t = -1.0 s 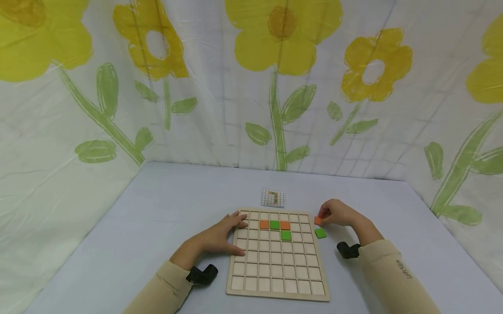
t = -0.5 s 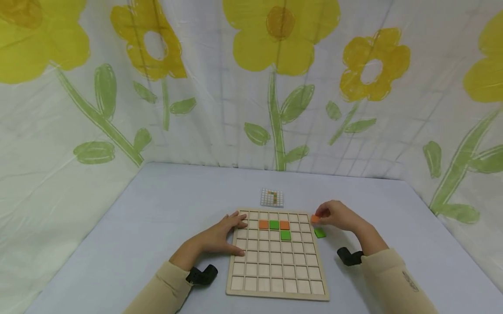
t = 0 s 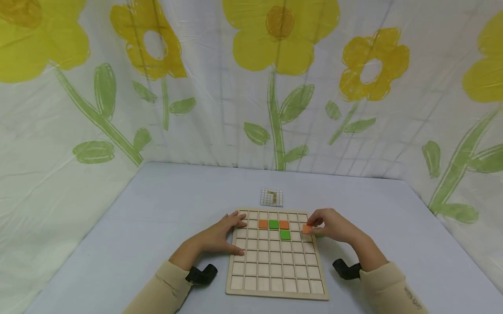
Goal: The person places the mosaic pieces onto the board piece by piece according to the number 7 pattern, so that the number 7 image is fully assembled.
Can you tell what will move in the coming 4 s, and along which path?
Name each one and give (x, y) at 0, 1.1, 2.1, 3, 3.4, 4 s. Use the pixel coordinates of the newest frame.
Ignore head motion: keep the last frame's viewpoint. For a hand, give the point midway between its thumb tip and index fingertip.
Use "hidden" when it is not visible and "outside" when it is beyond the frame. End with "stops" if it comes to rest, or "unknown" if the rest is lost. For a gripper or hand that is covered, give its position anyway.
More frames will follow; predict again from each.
orange square mosaic tile: (307, 229) (286, 243) stops
right hand: (304, 231) (283, 245) (282, 246) (306, 231) (316, 233) (317, 235)

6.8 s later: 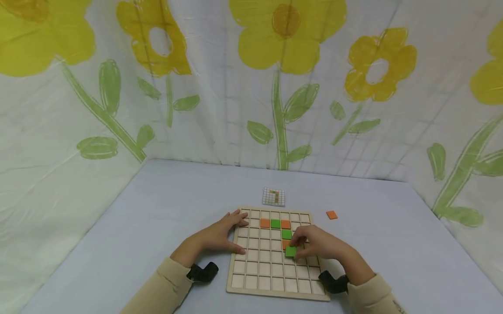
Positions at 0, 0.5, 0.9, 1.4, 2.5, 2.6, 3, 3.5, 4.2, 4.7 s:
orange square mosaic tile: (332, 215) (332, 215) (332, 215) (332, 215) (332, 215) (332, 215) (332, 215) (330, 213) (323, 216) (319, 230)
right hand: (289, 253) (287, 259) (286, 258) (291, 241) (327, 207) (327, 209) (328, 215) (328, 217) (321, 218) (317, 232)

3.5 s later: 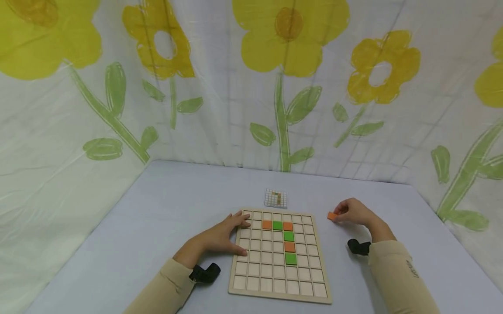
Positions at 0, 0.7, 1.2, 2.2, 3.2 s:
orange square mosaic tile: (332, 215) (326, 218) (321, 232) (302, 251) (292, 271)
right hand: (331, 219) (323, 220) (319, 234) (299, 253) (288, 272)

